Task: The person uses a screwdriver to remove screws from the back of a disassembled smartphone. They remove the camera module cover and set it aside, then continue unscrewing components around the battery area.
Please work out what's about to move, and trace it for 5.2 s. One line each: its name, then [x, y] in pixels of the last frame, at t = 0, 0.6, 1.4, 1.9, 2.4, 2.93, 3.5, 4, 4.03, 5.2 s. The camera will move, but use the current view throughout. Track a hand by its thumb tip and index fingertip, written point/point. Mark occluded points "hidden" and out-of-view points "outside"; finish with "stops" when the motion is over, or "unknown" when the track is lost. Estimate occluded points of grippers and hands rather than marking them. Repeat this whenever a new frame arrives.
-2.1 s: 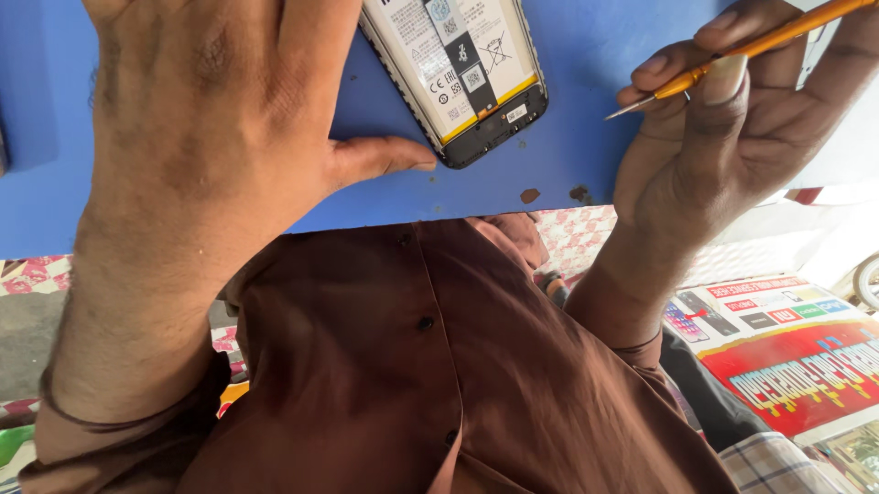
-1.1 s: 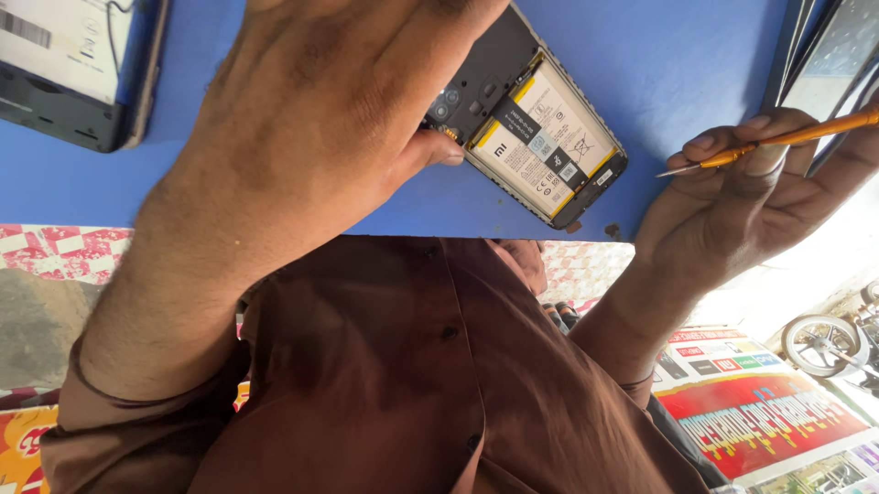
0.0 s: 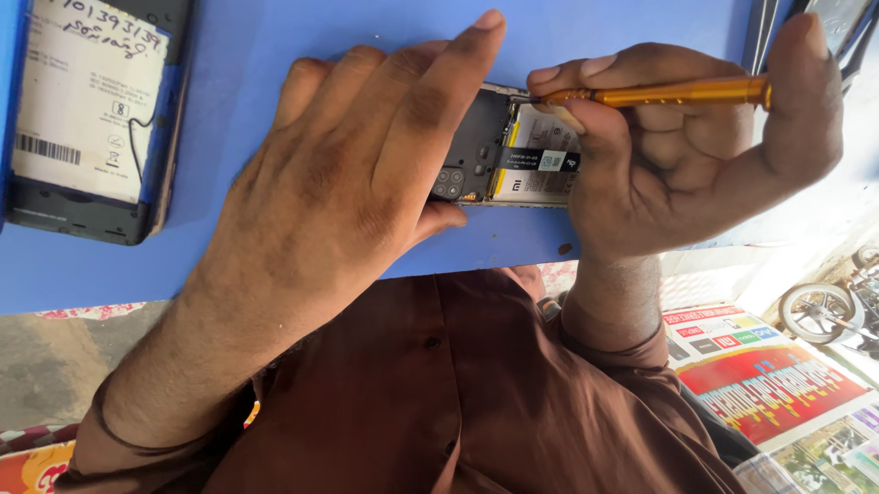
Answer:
opened smartphone with exposed Mi battery: [515, 148] [518, 136] [526, 125] [529, 119] [534, 94] [534, 97] [538, 106] [529, 112] [530, 112] [522, 103]
orange precision screwdriver: [652, 95] [645, 104] [623, 88] [616, 77] [666, 20] [633, 30] [645, 42] [606, 61] [602, 64] [595, 46]
left hand: [453, 224]/[480, 37] [470, 210]/[496, 13] [471, 190]/outside [471, 181]/outside [467, 166]/[481, 7] [453, 174]/outside [455, 181]/[465, 15] [453, 185]/[466, 22] [453, 185]/[463, 21] [457, 167]/outside
right hand: [599, 73]/[853, 32] [609, 72]/[876, 32] [581, 80]/[768, 45] [583, 55]/outside [615, 13]/outside [603, 36]/outside [588, 59]/outside [543, 86]/outside [539, 88]/[659, 5] [520, 70]/outside

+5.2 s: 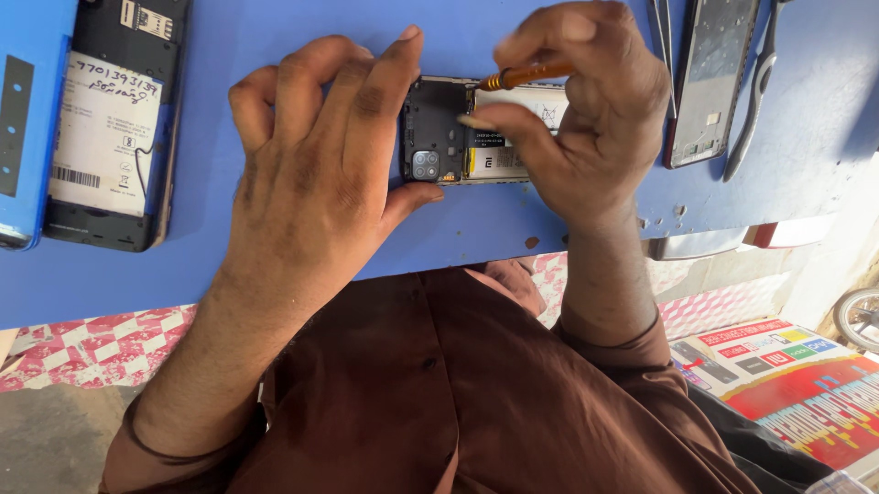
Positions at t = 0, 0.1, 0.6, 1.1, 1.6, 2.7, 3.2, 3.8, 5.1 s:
opened smartphone with exposed Mi battery: [486, 132] [487, 130] [488, 130] [487, 131] [492, 132] [491, 135] [491, 134] [481, 133] [473, 77]
orange precision screwdriver: [529, 74] [531, 70] [540, 70] [538, 56] [573, 38] [549, 77] [535, 69] [631, 32] [653, 46]
left hand: [440, 195]/[415, 43] [439, 197]/[416, 45] [439, 201]/[412, 42] [442, 200]/[412, 47] [441, 201]/[411, 54] [444, 198]/[416, 55] [442, 204]/[421, 50] [426, 118]/[427, 100] [406, 9]/outside
right hand: [478, 105]/[564, 15] [483, 97]/[579, 4] [479, 110]/[564, 16] [498, 88]/outside [541, 46]/outside [495, 88]/[626, 5] [486, 87]/outside [578, 32]/outside [624, 34]/outside

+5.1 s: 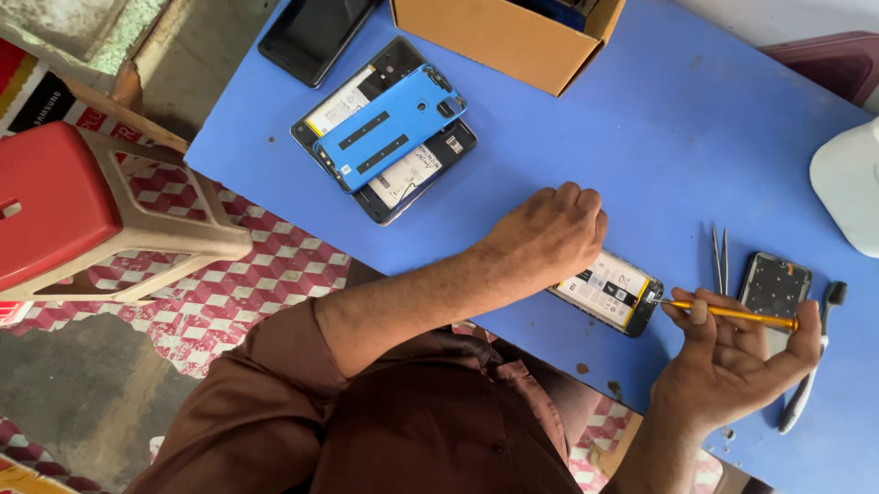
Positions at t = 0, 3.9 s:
opened smartphone with exposed Mi battery: [588, 280] [603, 250]
orange precision screwdriver: [728, 313] [681, 271]
left hand: [561, 227]/[564, 221] [541, 225]/[573, 194]
right hand: [706, 297]/[807, 303] [704, 245]/[732, 233]

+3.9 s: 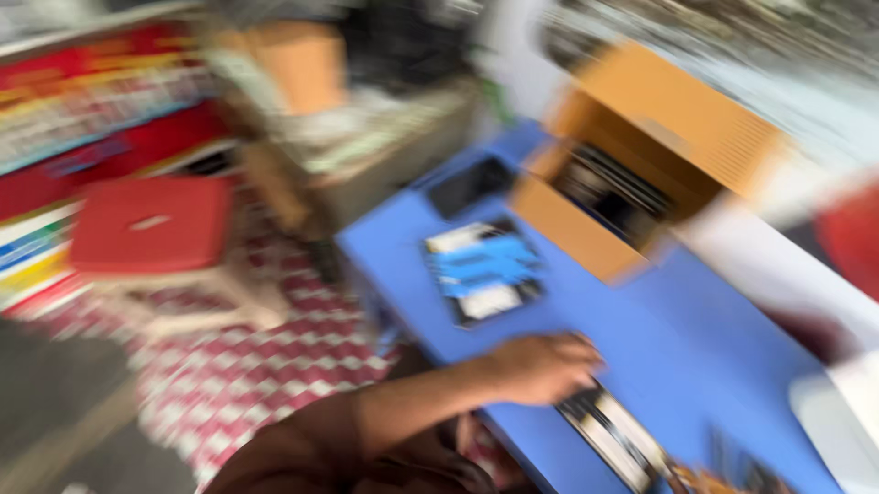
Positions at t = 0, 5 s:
orange precision screwdriver: [676, 478] outside
right hand: [697, 458]/[720, 455] outside

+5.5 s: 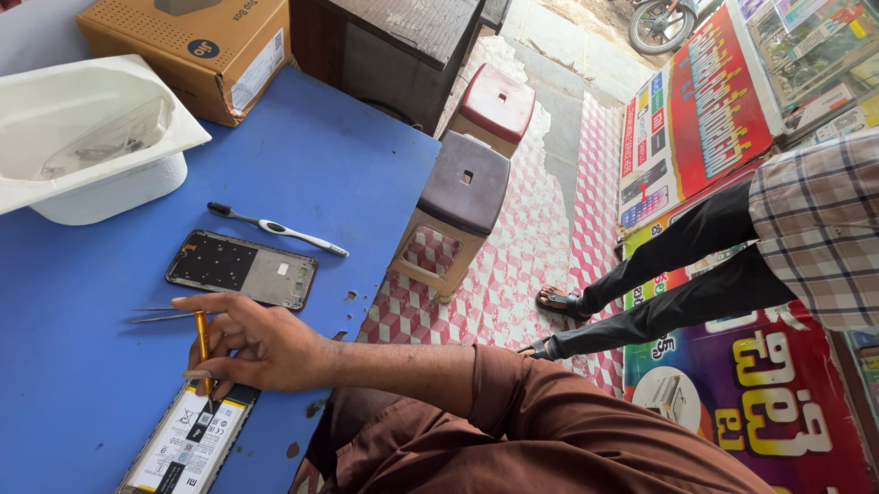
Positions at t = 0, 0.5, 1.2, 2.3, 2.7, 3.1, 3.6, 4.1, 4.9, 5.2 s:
opened smartphone with exposed Mi battery: hidden [179, 466] [147, 483] outside outside outside stops
orange precision screwdriver: [203, 350] [211, 342] [223, 314] [180, 397] [149, 397] [209, 397] [195, 428] [261, 406] [235, 444] [225, 458]
right hand: [201, 374]/[178, 299] [213, 368]/[192, 297] [217, 321]/[206, 265] [174, 419]/[153, 333] [140, 418]/[122, 326] [211, 416]/[193, 348] [202, 446]/[173, 382] [263, 423]/[251, 357] [248, 451]/[208, 412] [240, 462]/[185, 441]

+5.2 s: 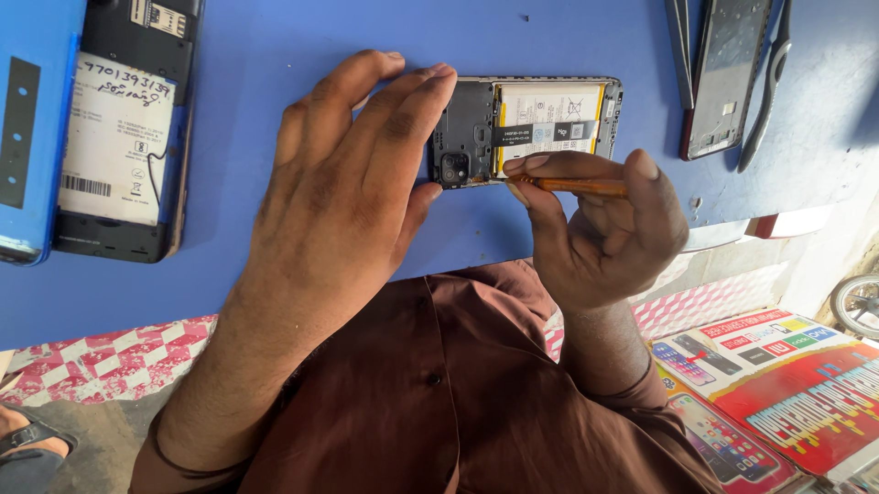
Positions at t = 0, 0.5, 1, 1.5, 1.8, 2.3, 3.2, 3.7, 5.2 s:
orange precision screwdriver: [571, 184] [566, 186] [557, 186] [551, 188] [552, 189] [558, 177] [540, 154] [547, 160] [558, 154]
left hand: [435, 186]/[444, 76] [438, 185]/[446, 71] [436, 178]/[440, 79] [440, 179]/[449, 73] [436, 184]/[441, 84] [433, 180]/[444, 68] [427, 170]/[431, 55] [432, 176]/[444, 82] [459, 157]/[447, 153]
right hand: [526, 182]/[644, 152] [518, 179]/[632, 151] [531, 175]/[625, 159] [534, 187]/[624, 172] [518, 187]/[622, 170] [529, 180]/[625, 154] [499, 166]/[596, 111] [519, 177]/[594, 129] [517, 164]/[617, 102]

